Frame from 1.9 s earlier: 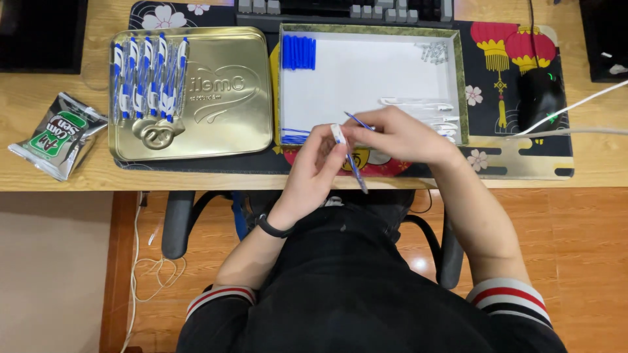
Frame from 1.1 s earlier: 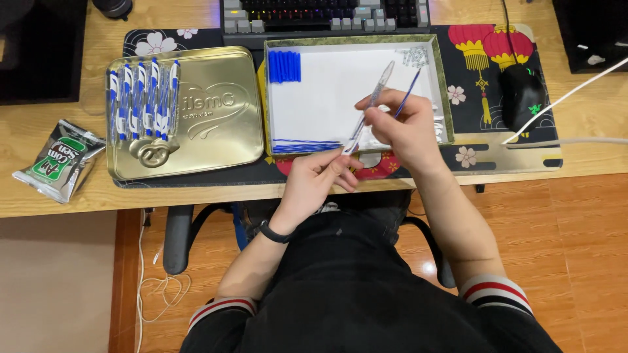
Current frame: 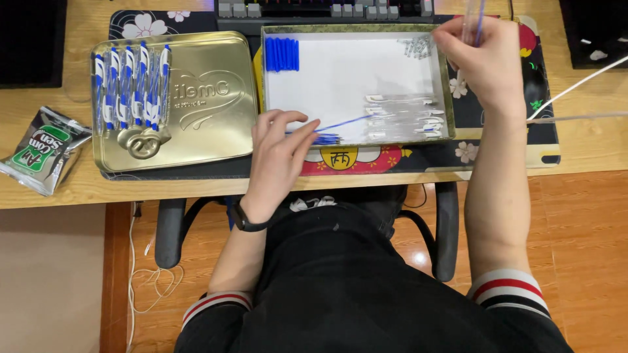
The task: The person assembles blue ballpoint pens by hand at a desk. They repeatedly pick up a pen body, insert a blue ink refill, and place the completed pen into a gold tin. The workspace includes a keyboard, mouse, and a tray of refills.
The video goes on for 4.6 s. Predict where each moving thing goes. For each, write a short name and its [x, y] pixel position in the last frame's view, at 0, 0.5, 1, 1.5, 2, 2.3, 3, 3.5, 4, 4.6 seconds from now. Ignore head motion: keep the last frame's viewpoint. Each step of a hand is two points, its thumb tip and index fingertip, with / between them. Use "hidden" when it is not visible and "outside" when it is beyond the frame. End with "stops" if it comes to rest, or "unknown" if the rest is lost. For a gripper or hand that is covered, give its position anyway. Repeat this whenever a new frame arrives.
blue ink refill: [481, 20] [425, 32] [419, 50] [413, 72] [426, 63] [433, 73] [438, 96] [418, 127] [409, 145] [427, 162]
clear pen with white clip: [470, 18] [426, 30] [413, 44] [403, 93] [403, 97] [403, 97] [403, 97] [403, 97] [403, 97] hidden
blue ink refill: [339, 125] [313, 113] [314, 124] [309, 129] [309, 129] [309, 129] hidden hidden hidden hidden
clear pen with white clip: [164, 84] [164, 84] [164, 84] [164, 84] [164, 84] [164, 84] [164, 84] [164, 87] [317, 104] [398, 172]
left hand: [316, 136]/[319, 121] [313, 133]/[309, 122] [329, 145]/[313, 122] [328, 147]/[310, 136] [295, 126]/[286, 100] [197, 110]/[167, 94] [173, 119]/[160, 111] [158, 118]/[153, 117] [272, 134]/[266, 130] [379, 188]/[389, 176]
right hand: [438, 35]/[438, 44] [427, 57]/[440, 66] [426, 63]/[441, 70] [415, 91]/[410, 92] [417, 87]/[418, 85] [421, 90]/[416, 93] [425, 114]/[416, 111] [403, 143]/[392, 136] [398, 151]/[384, 138] [388, 171]/[392, 159]

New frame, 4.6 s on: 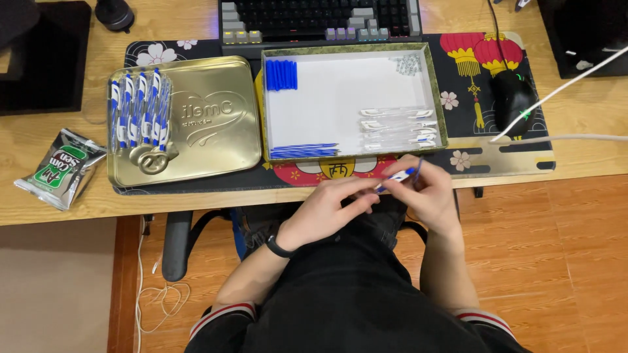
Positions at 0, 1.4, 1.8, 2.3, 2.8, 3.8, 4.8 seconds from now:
blue ink refill: [419, 172] [400, 199] [402, 180] [407, 185] [369, 134] [304, 48] [294, 69]
clear pen with white clip: [391, 181] [353, 170] [351, 185] [355, 185] [361, 191] [367, 195] [358, 193]
blue pen plunger: [410, 172] [334, 152] [348, 187] [353, 184] [367, 190] [294, 68] [288, 78]
left hand: [373, 196]/[382, 185] [351, 173]/[344, 161] [365, 193]/[360, 175] [366, 192]/[363, 180] [367, 194]/[361, 185] [376, 204]/[380, 191] [367, 202]/[374, 186]
right hand: [382, 182]/[386, 170] [372, 182]/[361, 174] [391, 177]/[369, 181] [396, 178]/[372, 181] [362, 193]/[364, 180] [299, 64]/[300, 62] [287, 75]/[288, 73]

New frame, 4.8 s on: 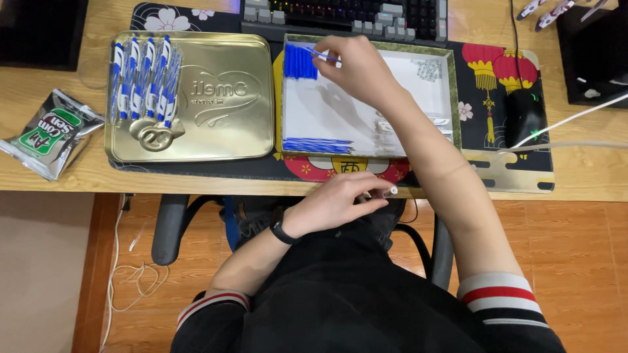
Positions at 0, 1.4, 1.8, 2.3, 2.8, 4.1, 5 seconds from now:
blue ink refill: [322, 55] [564, 76] [448, 98] [461, 49] [449, 39] [444, 112] [438, 170]
clear pen with white clip: [383, 193] [479, 126] [440, 116] [458, 43] [450, 38] [419, 121] hidden
blue ink refill: hidden [383, 131] [379, 129] [335, 135] [330, 139] [321, 138] hidden
left hand: [385, 203]/[394, 187] [350, 159]/[357, 150] [348, 156]/[355, 147] [307, 132]/[309, 129] [334, 148]/[326, 131] [209, 107]/[181, 89] [188, 113]/[177, 112]
right hand: [315, 61]/[314, 58] [499, 78]/[495, 76] [408, 104]/[409, 102] [448, 66]/[452, 76] [445, 55]/[457, 60] [435, 126]/[429, 125] [422, 175]/[411, 172]

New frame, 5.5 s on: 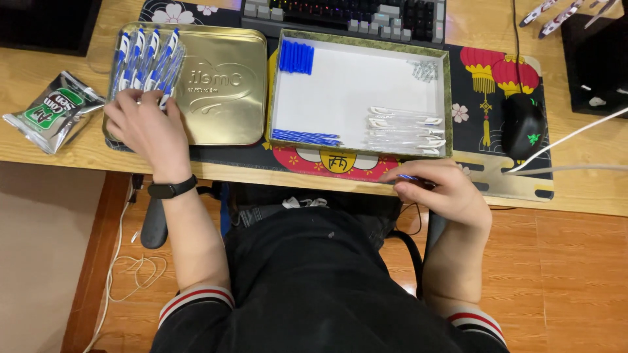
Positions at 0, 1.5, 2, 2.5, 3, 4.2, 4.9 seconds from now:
blue ink refill: [412, 179] [364, 188] [361, 181] [372, 170] [397, 148] [343, 52] [309, 54]
clear pen with white clip: [172, 75] [320, 144] [314, 145] [332, 140] [345, 160] [360, 191] [338, 185]
blue pen plunger: hidden [301, 124] [291, 118] [309, 118] [334, 145] [327, 62] [308, 62]
left hand: [170, 103]/[160, 100] [322, 132]/[312, 130] [313, 124]/[302, 124] [331, 138]/[321, 119] [349, 162]/[342, 139] [368, 195]/[375, 183] [353, 193]/[361, 181]
right hand: [395, 184]/[383, 178] [334, 168]/[323, 157] [335, 161]/[325, 149] [347, 150]/[338, 140] [372, 148]/[354, 156] [332, 66]/[330, 68] [317, 75]/[323, 70]

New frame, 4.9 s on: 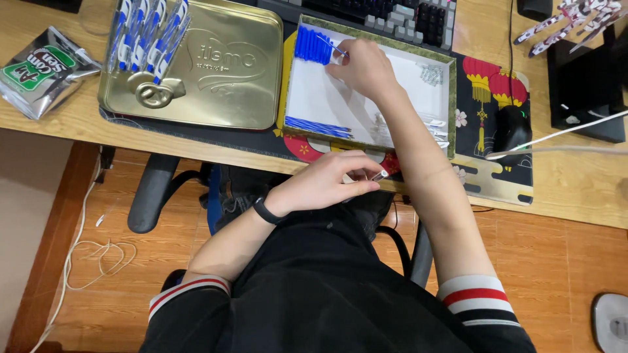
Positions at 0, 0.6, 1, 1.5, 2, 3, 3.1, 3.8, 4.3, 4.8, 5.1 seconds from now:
blue ink refill: [329, 45] [339, 45] [362, 108] [423, 64] [436, 59] [475, 41] [467, 43] [460, 52] [464, 90] [427, 128] [425, 121]
clear pen with white clip: [371, 178] [374, 179] [333, 113] [388, 75] [422, 67] [459, 37] [461, 38] [458, 37] [449, 91] [417, 142] [417, 128]
blue ink refill: hidden hidden hidden [371, 93] [362, 84] [332, 115] [330, 117] [330, 127] [325, 122] hidden hidden
left hand: [377, 187]/[383, 176] [383, 186]/[389, 176] [323, 113]/[323, 89] [347, 122]/[352, 115] [335, 115]/[342, 110] [317, 107]/[315, 106] [312, 106]/[310, 108] [344, 141]/[330, 129] [300, 94]/[296, 77] [218, 70]/[203, 58] [211, 69]/[199, 55]
right hand: [335, 67]/[341, 63] [340, 60]/[345, 48] [360, 117]/[346, 123] [390, 77]/[388, 77] [413, 65]/[402, 55] [456, 47]/[457, 59] [459, 54]/[469, 70] [465, 67]/[470, 75] [460, 96]/[449, 92] [426, 146]/[435, 145] [426, 137]/[431, 135]

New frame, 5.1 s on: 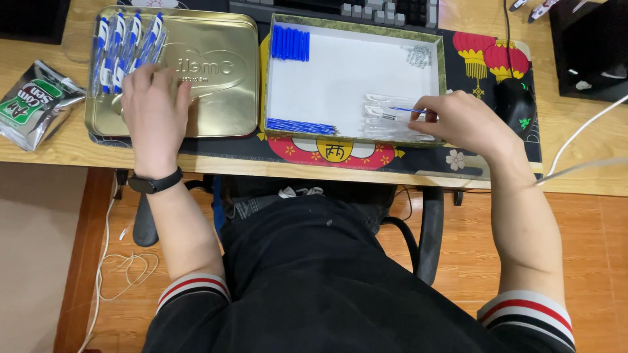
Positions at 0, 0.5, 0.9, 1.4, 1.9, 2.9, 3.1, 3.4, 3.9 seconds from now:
blue ink refill: [409, 110] [404, 110] [411, 109] [420, 105] [416, 106] [509, 73] [510, 79] [497, 92] [492, 102]
clear pen with white clip: [152, 57] [154, 63] [156, 62] [166, 49] [175, 51] [184, 71] [194, 73] [183, 73] [167, 71]
left hand: [186, 84]/[172, 72] [153, 86]/[146, 68] [144, 78]/[140, 54] [143, 57]/[134, 34] [144, 58]/[122, 38] [194, 63]/[185, 44] [189, 83]/[173, 47] [183, 85]/[188, 68] [160, 81]/[153, 59]
right hand: [411, 126]/[418, 123] [402, 122]/[405, 117] [412, 122]/[412, 118] [419, 121]/[423, 122] [414, 117]/[416, 116] [510, 82]/[510, 75] [511, 89]/[512, 78] [500, 96]/[515, 78] [503, 103]/[515, 81]

